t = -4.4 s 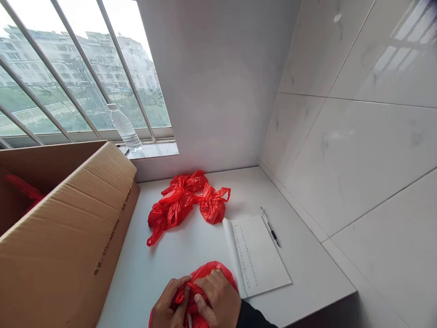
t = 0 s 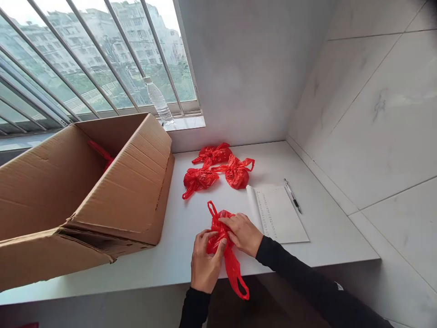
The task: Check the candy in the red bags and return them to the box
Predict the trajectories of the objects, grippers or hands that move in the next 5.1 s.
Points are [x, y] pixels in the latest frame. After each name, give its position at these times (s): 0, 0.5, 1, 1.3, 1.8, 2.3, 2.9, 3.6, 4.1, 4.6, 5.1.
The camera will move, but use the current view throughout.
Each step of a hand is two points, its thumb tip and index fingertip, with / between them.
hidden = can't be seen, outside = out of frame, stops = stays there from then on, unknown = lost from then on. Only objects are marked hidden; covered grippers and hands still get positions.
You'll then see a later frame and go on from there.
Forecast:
red plastic candy bag: [222, 235] [230, 242] [236, 237] [236, 236] [224, 247] [228, 246] [229, 255] [231, 254] [237, 255] [236, 249] [235, 255]
left hand: [218, 238]/[216, 234] [219, 242]/[218, 238] [210, 236]/[209, 231] [204, 242]/[207, 230] [201, 249]/[201, 242] [211, 248]/[207, 259] [217, 259]/[204, 240] [217, 255]/[206, 238] [218, 256]/[208, 238] [223, 273]/[204, 240] [202, 276]/[214, 292]
right hand: [232, 229]/[221, 219] [241, 230]/[234, 224] [252, 216]/[251, 219] [256, 224]/[252, 217] [244, 244]/[252, 256] [243, 238]/[245, 238] [233, 248]/[234, 242] [245, 250]/[237, 241] [260, 249]/[254, 240] [254, 234]/[247, 224] [261, 222]/[256, 217]

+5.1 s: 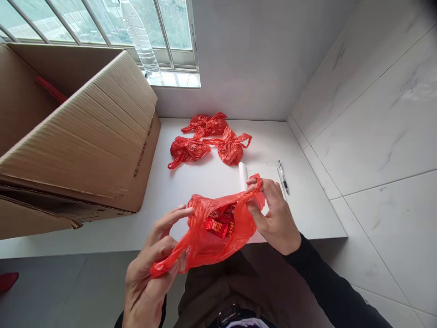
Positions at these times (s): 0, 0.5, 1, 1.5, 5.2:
left hand: [177, 251]/[189, 267] [185, 237]/[183, 213] [189, 223]/[175, 196] [213, 231]/[202, 200] unknown
right hand: [250, 198]/[245, 193] [266, 214]/[258, 194] [265, 202]/[263, 198] [234, 219]/[232, 211] unknown

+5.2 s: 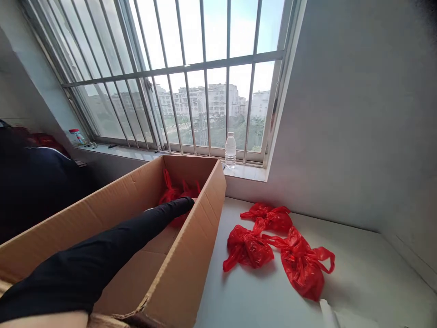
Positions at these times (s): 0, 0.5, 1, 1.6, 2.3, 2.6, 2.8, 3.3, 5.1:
red plastic candy bag: [249, 249] [249, 249] [256, 256] outside outside outside outside outside outside

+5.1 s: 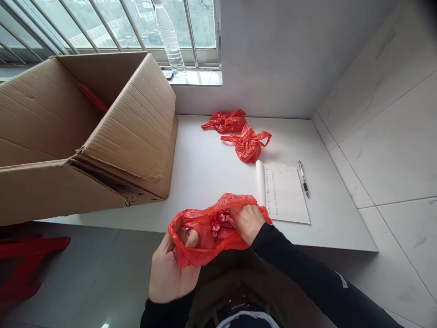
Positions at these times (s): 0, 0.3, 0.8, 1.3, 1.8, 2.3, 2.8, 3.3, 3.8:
red plastic candy bag: [215, 230] [216, 230] [226, 227] [228, 224] [226, 226] [231, 218] [238, 227] [237, 223] [236, 219]
left hand: [190, 229]/[185, 243] [186, 220]/[187, 233] [196, 217]/[206, 236] [195, 218]/[208, 239] [186, 233]/[201, 211] [182, 211]/[191, 210] [257, 214]/[252, 237] unknown
right hand: [235, 216]/[233, 216] [237, 220]/[235, 222] [250, 214]/[251, 217] [255, 206]/[258, 214] [271, 224]/[261, 198] [293, 207]/[283, 202] [256, 223]/[248, 182] unknown

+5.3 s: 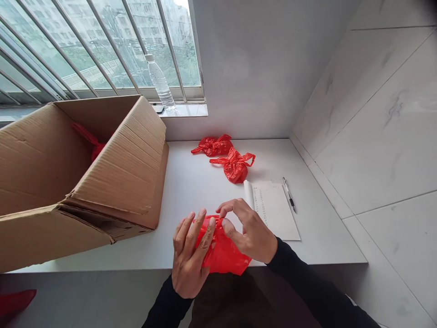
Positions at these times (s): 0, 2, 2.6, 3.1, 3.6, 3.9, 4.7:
red plastic candy bag: [222, 249] [28, 217] [69, 181] stops
red plastic candy bag: [235, 168] [235, 168] [235, 168] [213, 200] [199, 221] [201, 225] [214, 228]
white notepad: [272, 210] [272, 210] [272, 210] [272, 210] [269, 219] stops
left hand: [203, 243]/[215, 222] [24, 177]/[15, 174] unknown
right hand: [227, 221]/[221, 219] [67, 266]/[74, 253] [186, 171]/[185, 159] [223, 192]/[217, 188] [241, 209]/[241, 196] [213, 217]/[207, 209] [241, 223]/[236, 227]

